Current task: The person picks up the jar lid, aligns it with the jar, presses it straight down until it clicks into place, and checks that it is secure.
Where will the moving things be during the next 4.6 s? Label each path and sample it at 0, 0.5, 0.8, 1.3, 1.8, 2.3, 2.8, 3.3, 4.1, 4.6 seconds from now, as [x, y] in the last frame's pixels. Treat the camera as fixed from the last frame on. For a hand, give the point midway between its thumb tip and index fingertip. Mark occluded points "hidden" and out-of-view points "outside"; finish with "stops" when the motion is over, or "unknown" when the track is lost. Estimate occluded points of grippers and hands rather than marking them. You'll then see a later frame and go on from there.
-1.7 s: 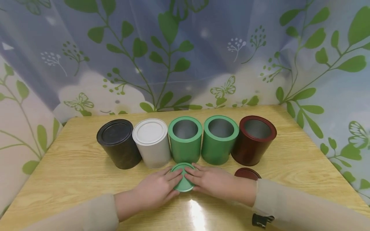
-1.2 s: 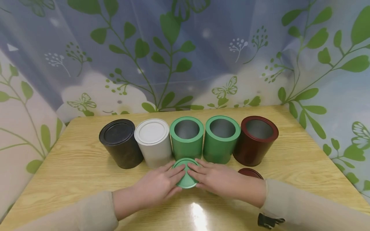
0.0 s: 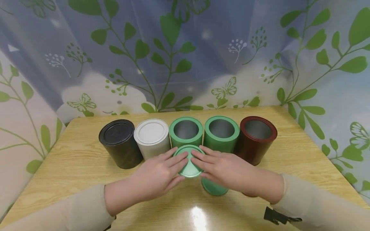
green jar lid: [189, 160] [189, 155] [188, 148] [189, 140] [188, 135] [188, 132] stops
left hand: [186, 166] [186, 159] [185, 153] [185, 144] [185, 140] [185, 136] [184, 134] [184, 131] stops
right hand: [196, 166] [195, 159] [194, 152] [194, 144] [193, 140] unknown

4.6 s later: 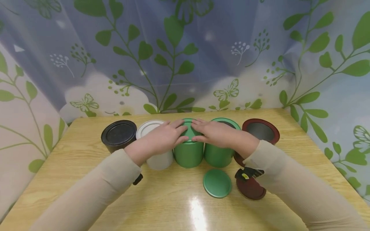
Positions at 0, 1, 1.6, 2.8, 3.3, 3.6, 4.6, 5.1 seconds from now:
left hand: [188, 132] [191, 131] [188, 131] [190, 138] [192, 144] [191, 148] [192, 135] [192, 137]

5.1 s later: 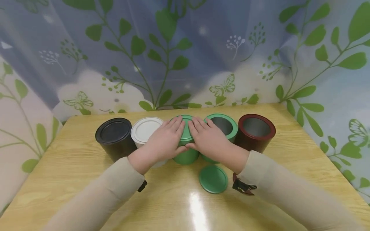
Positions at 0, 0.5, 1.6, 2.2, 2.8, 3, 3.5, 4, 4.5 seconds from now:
left hand: [187, 134] [185, 134] [183, 145] [189, 158] [199, 174] [202, 177] [210, 179] [211, 180] [214, 178]
right hand: [188, 134] [187, 135] [195, 147] [205, 162] [213, 175] [215, 178] [216, 179] [216, 180] [220, 179]

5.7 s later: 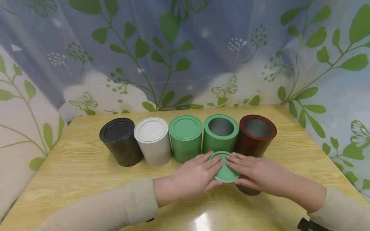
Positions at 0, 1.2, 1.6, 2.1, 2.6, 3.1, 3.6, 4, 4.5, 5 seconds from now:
green jar lid: [224, 167] [227, 156] [227, 150] [226, 142] [224, 133] [223, 127] stops
left hand: [221, 168] [223, 159] [223, 153] [223, 145] [222, 137] [222, 131] stops
right hand: [228, 170] [231, 161] [231, 155] [230, 147] [229, 138] [226, 133] [225, 132] [223, 129] stops

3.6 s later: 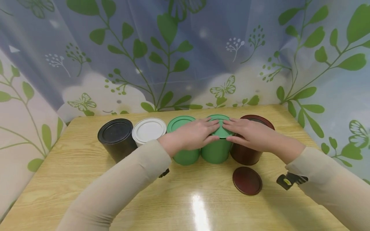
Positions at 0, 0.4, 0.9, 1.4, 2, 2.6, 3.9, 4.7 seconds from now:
left hand: [219, 131] [218, 129] [218, 129] [218, 130] [219, 132] [215, 132] [214, 137] [213, 143]
right hand: [223, 132] [221, 129] [220, 128] [219, 128] [219, 129] [220, 129] [219, 135] [216, 137]

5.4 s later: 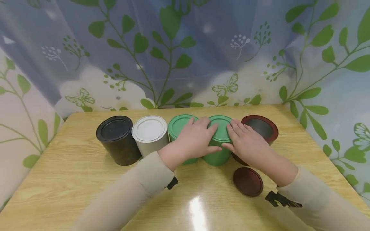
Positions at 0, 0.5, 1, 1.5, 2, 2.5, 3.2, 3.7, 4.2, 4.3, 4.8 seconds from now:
dark red jar lid: [248, 182] [248, 182] [248, 182] [248, 182] [248, 182] [248, 182] [249, 181] [249, 183] [253, 179] [254, 178] [261, 169]
left hand: [218, 135] [225, 134] [228, 144] [234, 154] [241, 168] [243, 178] [242, 183] [241, 183] [245, 180] [246, 178] [253, 169]
right hand: [224, 135] [223, 134] [232, 143] [242, 153] [246, 164] [249, 173] [247, 179] [246, 184] [250, 182] [251, 181] [259, 175]

